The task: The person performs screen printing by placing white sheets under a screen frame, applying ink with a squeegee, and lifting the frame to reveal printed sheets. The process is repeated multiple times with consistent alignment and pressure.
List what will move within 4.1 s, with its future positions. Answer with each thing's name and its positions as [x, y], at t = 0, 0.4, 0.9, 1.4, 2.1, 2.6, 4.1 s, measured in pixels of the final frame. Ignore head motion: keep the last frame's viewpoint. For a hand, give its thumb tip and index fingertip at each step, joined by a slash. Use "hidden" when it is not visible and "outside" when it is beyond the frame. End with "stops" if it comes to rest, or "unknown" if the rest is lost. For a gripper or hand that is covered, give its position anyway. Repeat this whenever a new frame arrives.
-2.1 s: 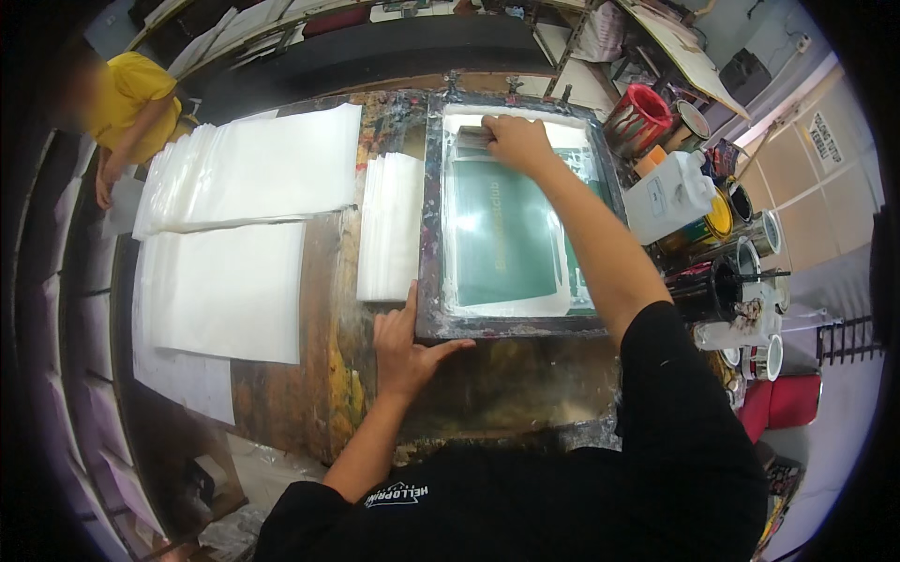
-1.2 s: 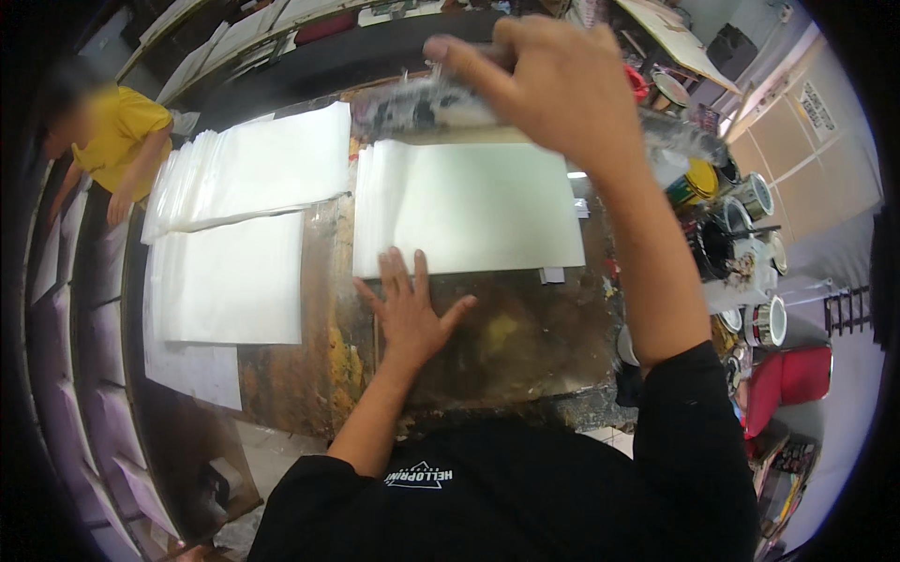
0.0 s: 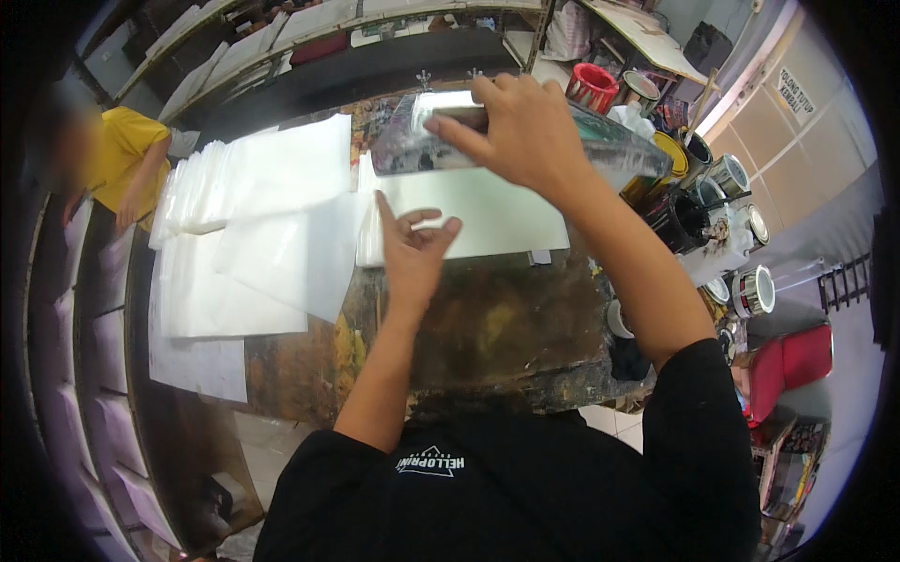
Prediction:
screen printing frame with green mesh: [513, 140] [498, 191] [493, 187] [503, 183] [490, 85] [506, 82] [503, 79]
wooden squeegee: [467, 118] [476, 269] [459, 120] [476, 234] [469, 42] [465, 42] hidden
white plastic sheet: [478, 218] hidden hidden hidden [466, 198] [397, 202] [352, 213]
left hand: [456, 222]/[417, 190] [461, 301]/[409, 251] [464, 304]/[409, 248] [459, 290]/[408, 243] [476, 290]/[413, 245] [332, 245]/[300, 230] [522, 249]/[509, 216]
right hand: [437, 129]/[488, 102] [494, 278]/[485, 259] [471, 129]/[469, 123] [484, 248]/[491, 221] [428, 44]/[497, 57] [430, 43]/[495, 58] [422, 14]/[494, 38]

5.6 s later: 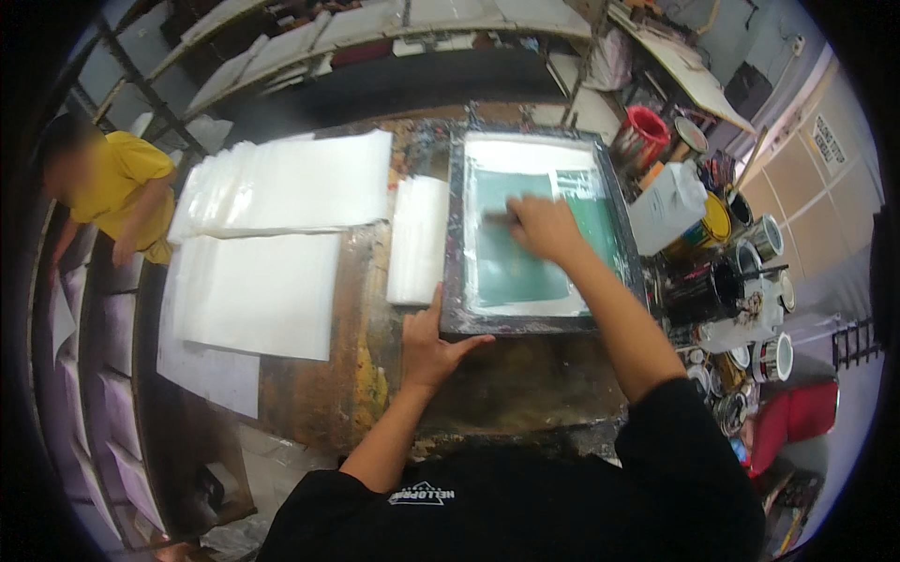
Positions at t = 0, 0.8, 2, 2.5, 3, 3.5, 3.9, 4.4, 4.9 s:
screen printing frame with green mesh: [540, 229] [567, 126] [575, 132] [566, 202] [535, 237] [532, 231] [539, 232] [563, 164] [561, 119]
wooden squeegee: [503, 218] hidden hidden [524, 174] [501, 297] [498, 154] [512, 280] [531, 102] hidden
white plastic sheet: hidden [514, 247] [401, 265] [401, 265] [401, 265] [401, 265] hidden hidden hidden
left hand: [487, 345]/[438, 286] [499, 341]/[441, 286] [541, 296]/[534, 261] [481, 236]/[426, 175] [486, 346]/[438, 290] [488, 349]/[438, 288] [488, 333]/[438, 278] [491, 317]/[441, 259] [495, 269]/[441, 235]
right hand: [515, 230]/[515, 212] [495, 49]/[573, 102] [494, 30]/[572, 99] [503, 180]/[548, 157] [524, 308]/[516, 289] [509, 164]/[508, 152] [519, 298]/[533, 277] [493, 109]/[556, 110] [498, 44]/[558, 82]

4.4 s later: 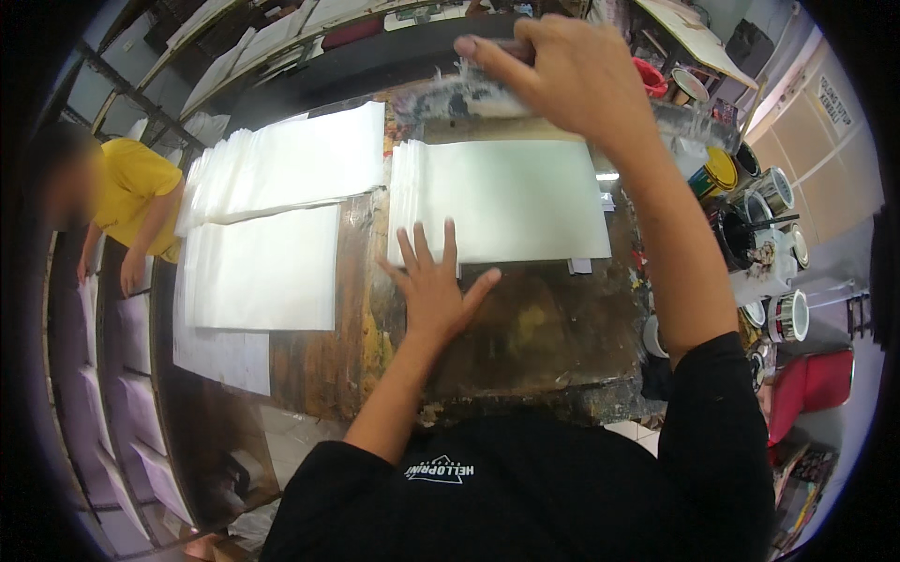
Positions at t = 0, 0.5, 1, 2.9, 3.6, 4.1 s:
screen printing frame with green mesh: [548, 110] [542, 65] [554, 80] [539, 192] [533, 186] [549, 161]
wooden squeegee: [509, 51] hidden hidden [509, 258] [501, 137] [514, 190]
white plastic sheet: [513, 201] [506, 196] [370, 231] hidden hidden hidden
left hand: [496, 275]/[441, 220] [495, 225]/[438, 196] [538, 250]/[527, 210] [493, 309]/[443, 256] [494, 305]/[442, 246] [498, 237]/[429, 189]
right hand: [469, 60]/[538, 58] outside/[537, 31] [462, 7]/[537, 31] [531, 270]/[521, 249] [515, 152]/[514, 136] [496, 192]/[541, 173]

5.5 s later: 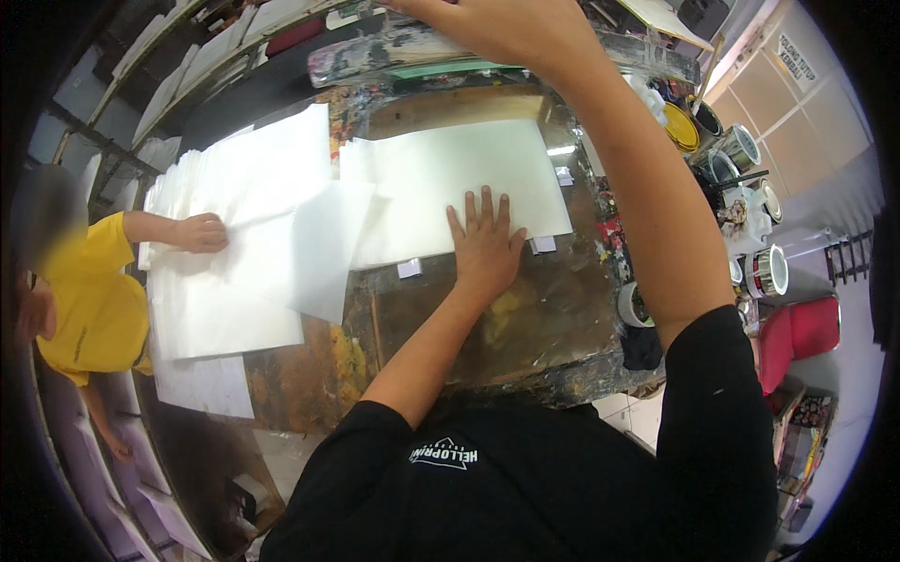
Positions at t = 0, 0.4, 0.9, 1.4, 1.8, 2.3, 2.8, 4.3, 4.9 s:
screen printing frame with green mesh: [492, 62] [497, 48] [497, 49] [503, 140] [490, 172] [483, 172] [487, 168] [498, 48] [491, 49]
wooden squeegee: hidden hidden hidden [461, 152] [478, 251] [448, 95] [470, 213] hidden hidden
white plastic sheet: [467, 183] [466, 188] [467, 186] [320, 236] stops
left hand: [520, 229]/[503, 193] [509, 216]/[501, 191] [523, 230]/[517, 198] [455, 217]/[391, 159] [465, 294]/[401, 242] [465, 300]/[398, 240] [448, 252]/[389, 207] [508, 232]/[500, 196] [523, 233]/[515, 201]
right hand: outside/[480, 15] outside/[487, 6] outside [459, 168]/[479, 122] [495, 259]/[485, 236] [460, 107]/[456, 96] [467, 223]/[491, 189] outside outside

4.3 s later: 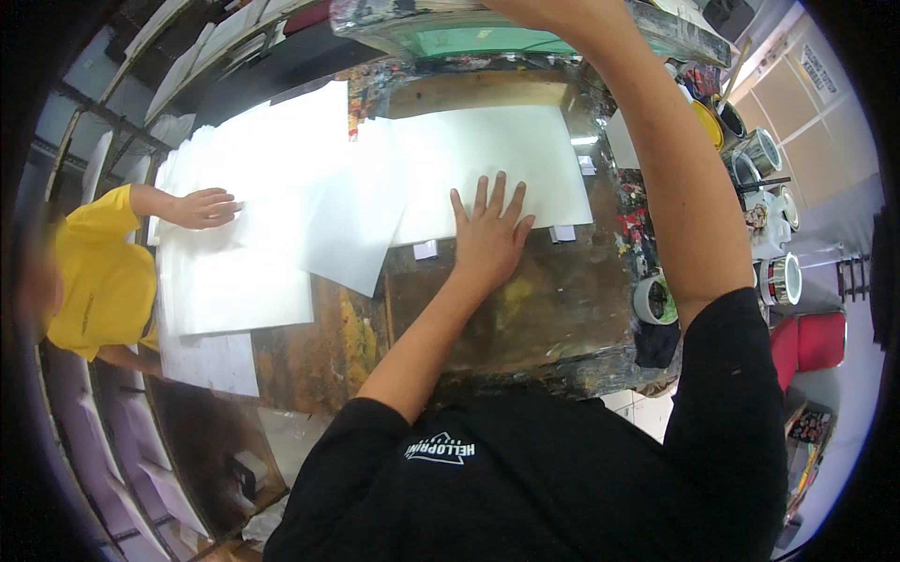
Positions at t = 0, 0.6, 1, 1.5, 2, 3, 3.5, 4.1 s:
screen printing frame with green mesh: [520, 34] [514, 35] [522, 37] [523, 107] [509, 154] [509, 153] [512, 75] [520, 40]
wooden squeegee: hidden hidden hidden [477, 67] [491, 236] [485, 210] [471, 27] hidden
left hand: [523, 220]/[515, 183] [537, 222]/[531, 189] [544, 218]/[532, 183] [475, 180]/[396, 139] [474, 277]/[418, 226] [470, 271]/[411, 221] [470, 223]/[395, 167] [448, 192]/[395, 167]
right hand: outside outside outside [449, 84]/[504, 63] [509, 246]/[500, 220] [496, 223]/[503, 192] [422, 38]/[504, 41] outside

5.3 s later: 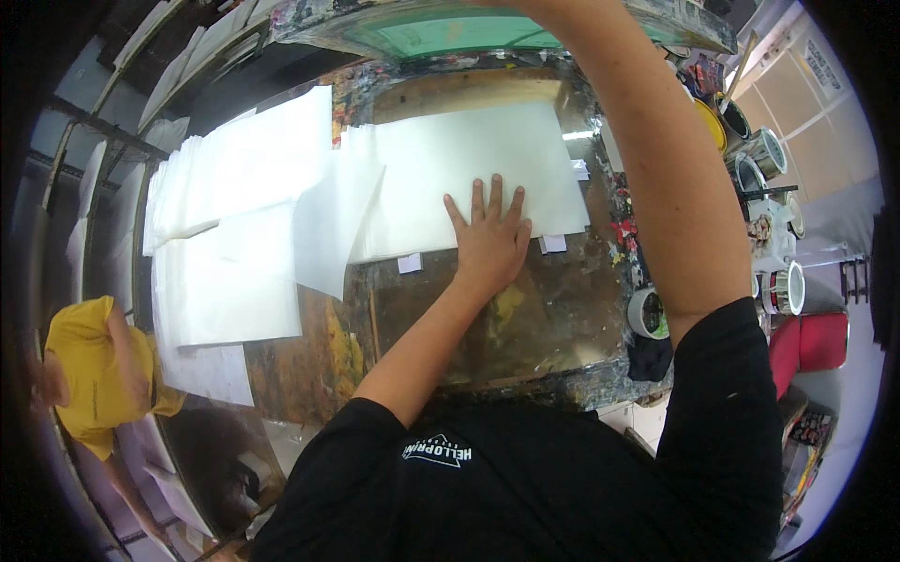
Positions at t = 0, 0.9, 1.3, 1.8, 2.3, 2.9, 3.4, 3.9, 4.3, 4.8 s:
screen printing frame with green mesh: [492, 28] [493, 111] [498, 161] [500, 164] [495, 163] [493, 100] [478, 13] [504, 40] [497, 37] [497, 29]
wooden squeegee: hidden [439, 55] [468, 229] [459, 119] [462, 138] [447, 53] outside outside hidden hidden
white plastic sheet: [478, 171] [478, 171] [478, 171] [478, 171] [478, 171] [478, 171] [465, 172] [296, 258] [286, 260] [286, 260]
left hand: [525, 221]/[517, 186] [399, 158]/[343, 114] [464, 279]/[403, 228] [465, 297]/[404, 239] [462, 292]/[399, 236] [457, 223]/[370, 164] [453, 220]/[388, 188] [405, 223]/[378, 184] [525, 218]/[511, 183] [524, 218]/[515, 182]
right hand: outside [396, 80]/[473, 59] [503, 239]/[491, 222] [478, 129]/[472, 115] [481, 151]/[479, 132] [404, 76]/[485, 53] outside outside/[473, 1] outside outside

